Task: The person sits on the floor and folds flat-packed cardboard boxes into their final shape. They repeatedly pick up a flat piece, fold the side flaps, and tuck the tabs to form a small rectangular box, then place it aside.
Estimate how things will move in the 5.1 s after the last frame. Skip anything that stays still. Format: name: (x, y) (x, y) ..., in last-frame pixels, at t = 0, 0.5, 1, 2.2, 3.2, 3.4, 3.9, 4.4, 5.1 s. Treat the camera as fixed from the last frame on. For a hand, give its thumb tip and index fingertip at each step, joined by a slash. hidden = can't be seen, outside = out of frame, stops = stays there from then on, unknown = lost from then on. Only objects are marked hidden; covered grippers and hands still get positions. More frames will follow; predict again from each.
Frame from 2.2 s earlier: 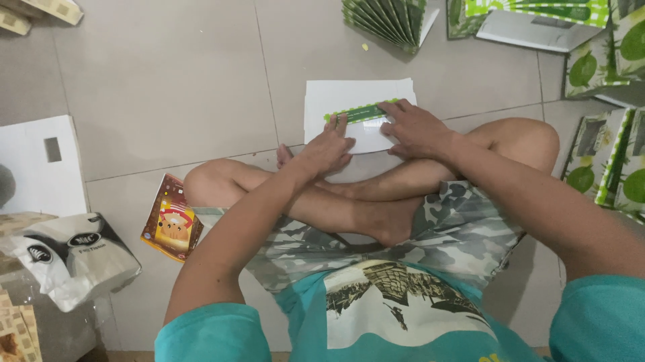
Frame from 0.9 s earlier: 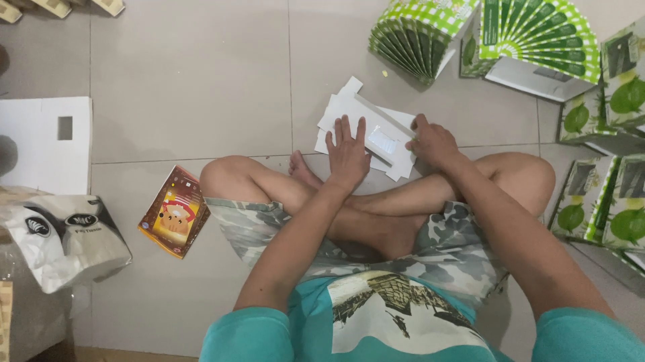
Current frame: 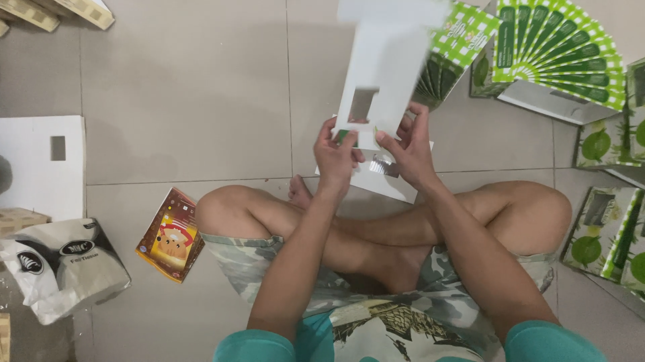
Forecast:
green and white cardboard box: (385, 70) (359, 75) (335, 94) (363, 147) (364, 143) (374, 138) (342, 102) (357, 98) (361, 107)
left hand: (355, 133)/(348, 117) (384, 135)/(379, 128) (381, 139)/(374, 133) (371, 131)/(368, 124) (335, 123)/(324, 113) (347, 108)/(349, 101) (362, 142)/(351, 120) (334, 117)/(342, 114) (339, 137)/(333, 124)
right hand: (376, 135)/(399, 107) (381, 129)/(394, 125) (375, 140)/(382, 142) (386, 123)/(381, 126) (393, 121)/(382, 107) (391, 128)/(393, 127) (394, 117)/(389, 130) (375, 145)/(369, 158) (367, 146)/(380, 133)

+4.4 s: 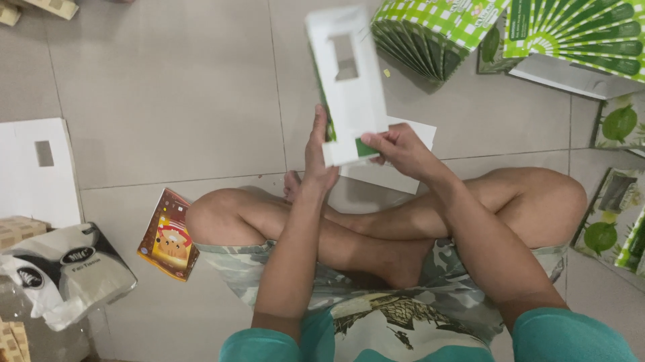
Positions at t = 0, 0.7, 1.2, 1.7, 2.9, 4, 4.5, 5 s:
green and white cardboard box: (348, 88) (352, 99) (340, 74) (326, 90) (313, 110) (356, 144) (356, 142) (359, 134)
left hand: (323, 112)/(333, 105) (330, 132)/(324, 119) (373, 130)/(369, 125) (369, 135)/(362, 126) (360, 131)/(343, 112) (361, 124)/(360, 114) (366, 131)/(360, 126) (342, 132)/(347, 127)
right hand: (369, 140)/(364, 154) (361, 142)/(375, 126) (379, 118)/(383, 116) (372, 134)/(376, 134) (364, 129)/(365, 125) (368, 126)/(372, 117) (369, 132)/(371, 130) (370, 150)/(362, 119)

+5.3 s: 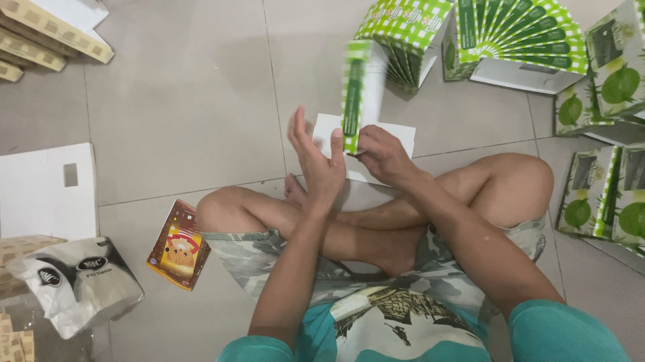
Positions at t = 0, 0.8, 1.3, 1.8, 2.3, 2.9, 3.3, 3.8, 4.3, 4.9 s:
green and white cardboard box: (361, 96) (466, 49) (455, 44) (445, 52) hidden hidden hidden hidden hidden hidden
fanned stack of nested green checkered boxes: (405, 36) (416, 30) (414, 28) (418, 33) (402, 64) stops
left hand: (339, 129)/(301, 106) (415, 29)/outside (410, 33)/(401, 9) (414, 35)/(404, 6) (355, 71)/(336, 44) (356, 172)/(340, 150) (331, 146)/(325, 119) (338, 143)/(341, 141) (351, 193)/(360, 167) (354, 173)/(377, 144)
right hand: (352, 154)/(351, 150) (435, 87)/(426, 68) (433, 71)/(439, 69) (422, 81)/(414, 68) (438, 91)/(435, 88) (400, 152)/(415, 149) (398, 146)/(393, 129) (382, 130)/(382, 128) (393, 186)/(380, 158) (394, 157)/(389, 133)

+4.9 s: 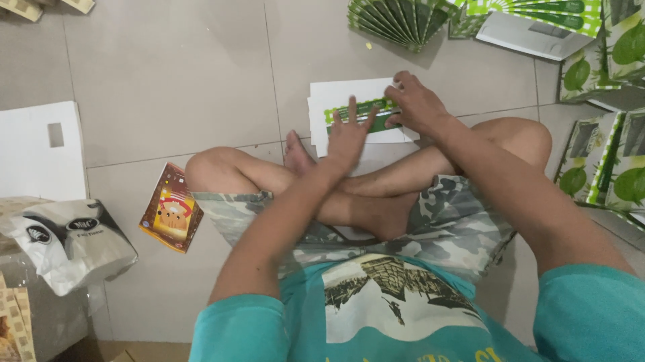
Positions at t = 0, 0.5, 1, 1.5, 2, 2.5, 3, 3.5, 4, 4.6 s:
green and white cardboard box: (368, 121) (357, 100) (373, 7) (362, 18) (318, 18) (303, 43) (322, 82) (347, 92) (348, 87) (345, 92)
left hand: (350, 138)/(374, 108) (350, 122)/(353, 82) (334, 54)/(352, 42) (333, 63)/(324, 51) (361, 65)/(356, 63) (361, 73)/(351, 65) (372, 78)/(375, 80) (348, 61)/(346, 57) (352, 66)/(347, 63) (340, 59)/(338, 53)
right hand: (391, 121)/(387, 96) (396, 109)/(399, 105) (377, 54)/(389, 57) (355, 72)/(371, 62) (369, 54)/(367, 60) (357, 68)/(359, 71) (366, 53)/(372, 35) (365, 58)/(361, 60) (354, 69)/(355, 65) (351, 67)/(343, 54)

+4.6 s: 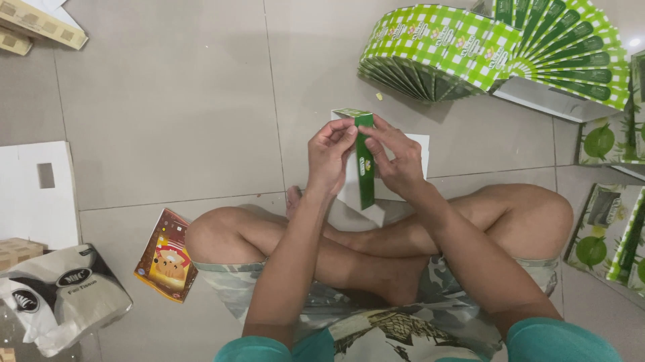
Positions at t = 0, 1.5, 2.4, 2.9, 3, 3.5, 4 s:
green and white cardboard box: (360, 161) (370, 82) (355, 82) (332, 94) (328, 99) (328, 97) (365, 152)
left hand: (355, 127)/(353, 119) (322, 119)/(362, 127) (377, 143)/(376, 140) (375, 143)/(367, 133) (377, 145)/(367, 135) (349, 131)/(350, 120) (372, 134)/(374, 128)
right hand: (368, 141)/(360, 129) (374, 131)/(375, 150) (378, 130)/(389, 125) (377, 138)/(377, 140) (373, 144)/(376, 143) (358, 147)/(362, 124) (376, 131)/(386, 104)

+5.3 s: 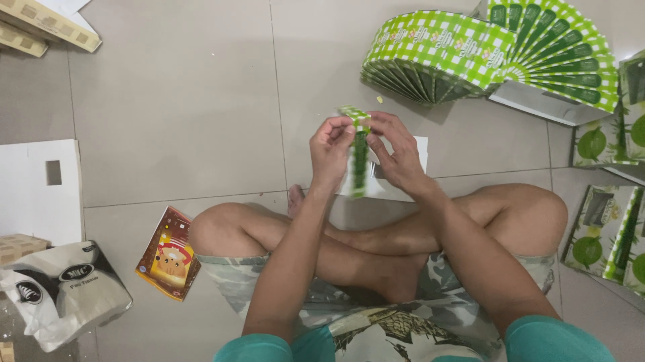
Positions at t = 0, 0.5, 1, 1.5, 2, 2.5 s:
green and white cardboard box: (357, 151) (353, 110) (470, 137) (501, 89) (491, 99) (480, 94)
fanned stack of nested green checkered boxes: (436, 56) (436, 56) (436, 56) (449, 61) stops
left hand: (353, 126)/(352, 118) (337, 130)/(327, 116) (413, 124)/(417, 114) (469, 70)/(461, 15) (468, 71)/(464, 18) (465, 74)/(461, 20)
right hand: (370, 136)/(362, 120) (364, 161)/(362, 162) (415, 156)/(432, 130) (456, 123)/(450, 102) (449, 122)/(448, 109) (439, 114)/(441, 97)

